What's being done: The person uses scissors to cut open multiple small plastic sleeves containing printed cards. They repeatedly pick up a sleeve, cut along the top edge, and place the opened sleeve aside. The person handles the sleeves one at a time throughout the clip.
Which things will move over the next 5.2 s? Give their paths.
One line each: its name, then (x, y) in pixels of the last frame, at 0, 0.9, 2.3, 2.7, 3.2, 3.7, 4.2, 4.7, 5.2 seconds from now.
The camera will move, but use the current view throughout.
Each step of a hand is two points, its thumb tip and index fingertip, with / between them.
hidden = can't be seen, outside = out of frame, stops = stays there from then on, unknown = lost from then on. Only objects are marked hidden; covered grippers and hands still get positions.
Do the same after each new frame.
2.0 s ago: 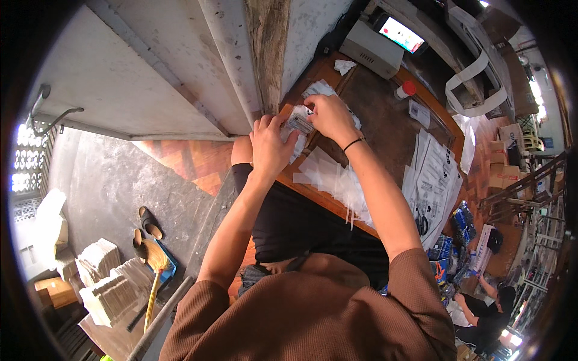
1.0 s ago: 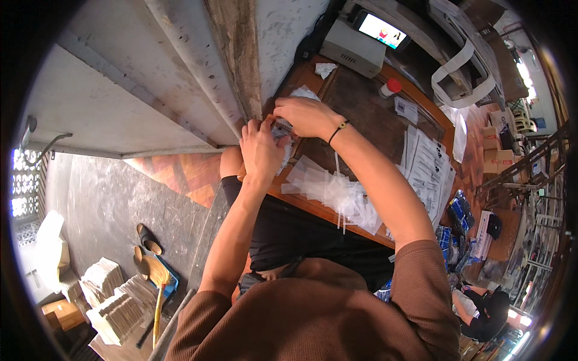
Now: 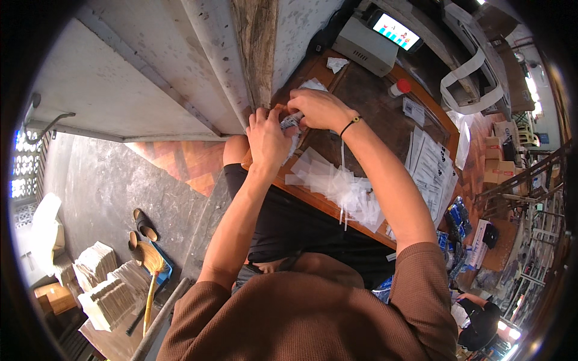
stack of printed cards: (291, 121) (297, 107) (245, 156) (250, 156) (240, 154) (259, 154) (266, 150) (278, 153) (282, 152)
small stack of printed cards: (287, 150) (287, 150) (278, 143) (276, 150) (278, 141) (279, 139) hidden hidden hidden
left hand: (291, 129)/(282, 109) (289, 114)/(286, 105) (242, 153)/(246, 150) (248, 153)/(250, 151) (236, 153)/(240, 149) (257, 155)/(259, 147) (262, 157)/(264, 153) (275, 157)/(277, 155) (279, 156)/(281, 155)
right hand: (305, 124)/(294, 112) (304, 111)/(302, 99) (278, 157)/(283, 131) (279, 152)/(282, 145) (276, 146)/(276, 136) (283, 140)/(279, 130) (297, 102)/(304, 92) (298, 101)/(319, 92) (303, 93)/(310, 83)

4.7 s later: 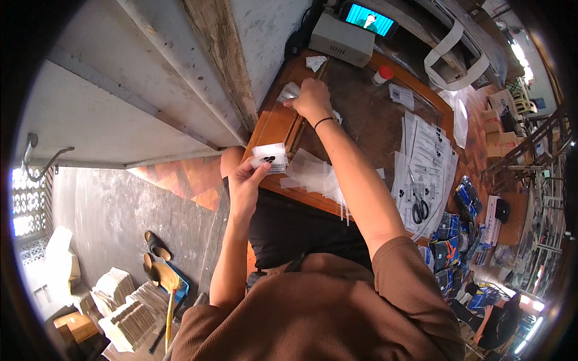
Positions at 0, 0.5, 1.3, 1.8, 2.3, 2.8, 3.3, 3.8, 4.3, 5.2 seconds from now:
stack of printed cards: (290, 93) (289, 93) (295, 97) (295, 98) (283, 86) (280, 95) (275, 110) (272, 118) (328, 121) (327, 123)
right hand: (284, 105)/(304, 93) (287, 97)/(293, 85) (303, 96)/(303, 89) (305, 93)/(303, 86) (293, 88)/(284, 79) (289, 96)/(283, 91) (268, 109)/(266, 103) (267, 119)/(263, 112) (329, 123)/(323, 100) (328, 127)/(322, 102)

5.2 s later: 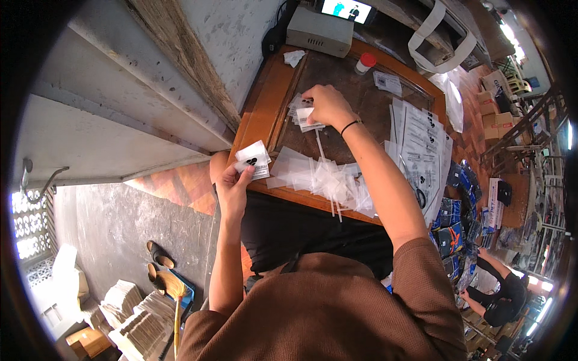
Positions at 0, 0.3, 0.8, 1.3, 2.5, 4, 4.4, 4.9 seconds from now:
stack of printed cards: (253, 161) (252, 161) (252, 161) (250, 160) (273, 152) (264, 189) (271, 183) (256, 188)
pile of printed cards: (299, 106) (304, 104) (308, 115) (310, 105) (350, 176) hidden hidden hidden
long plastic strip with dark stripe: (413, 228) (413, 228) (413, 228) (413, 228) (413, 228) (413, 228) (405, 232) (419, 247)
left hand: (251, 167)/(252, 165) (250, 167)/(251, 165) (249, 167)/(251, 164) (248, 166)/(250, 163) (264, 161)/(269, 151) (253, 193)/(255, 176) (260, 182)/(263, 168) (247, 190)/(248, 183)
right hand: (312, 122)/(305, 97) (312, 121)/(298, 93) (311, 117)/(303, 97) (310, 103)/(308, 88) (296, 163)/(293, 144) (344, 198)/(367, 168) (411, 223)/(437, 219) (422, 241)/(423, 241)

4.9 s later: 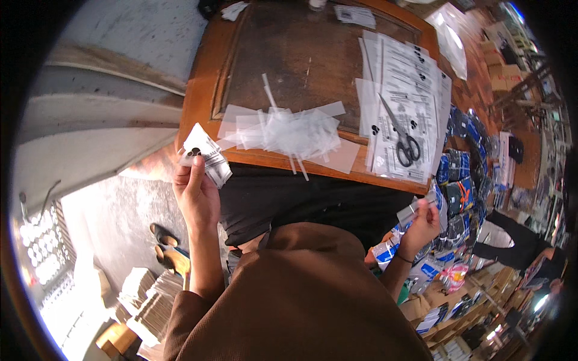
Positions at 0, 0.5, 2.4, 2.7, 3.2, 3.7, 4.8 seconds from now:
stack of printed cards: (204, 155) (196, 173) (295, 109) (296, 112) (291, 109) (287, 111) (266, 104)
long plastic strip with dark stripe: (419, 206) (312, 133) (319, 152) (319, 152) (309, 152) (305, 145) (301, 149)
left hand: (196, 159)/(195, 152) (185, 182)/(183, 170) (288, 111)/(295, 106) (288, 111)/(295, 104) (284, 108)/(290, 104) (277, 110)/(285, 102) (255, 106)/(267, 93)
right hand: (422, 200)/(424, 199) (300, 125)/(306, 120) (320, 180)/(321, 119) (315, 179)/(315, 112) (295, 171)/(308, 106) (293, 154)/(302, 101) (302, 141)/(291, 131)

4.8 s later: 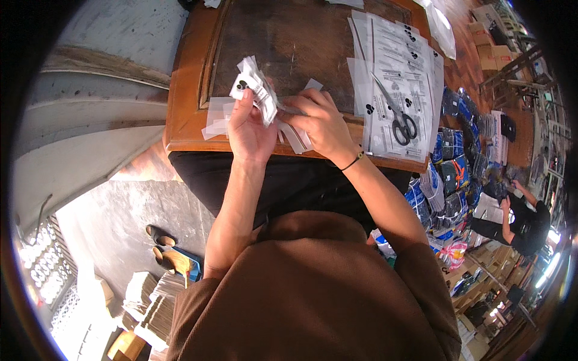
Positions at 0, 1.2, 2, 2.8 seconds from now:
stack of printed cards: (254, 89) (194, 143) (202, 158) (196, 155)
long plastic strip with dark stripe: (294, 134) (284, 131) (277, 137) (263, 135)
bunch of clear plastic offcuts: (282, 116) (254, 110) (248, 119) (244, 110)
left hand: (243, 92)/(255, 78) (186, 149)/(182, 128) (194, 162)/(195, 150) (190, 161)/(190, 143)
right hand: (293, 126)/(281, 116) (280, 123)/(264, 110) (274, 117)/(265, 104) (275, 116)/(260, 102)

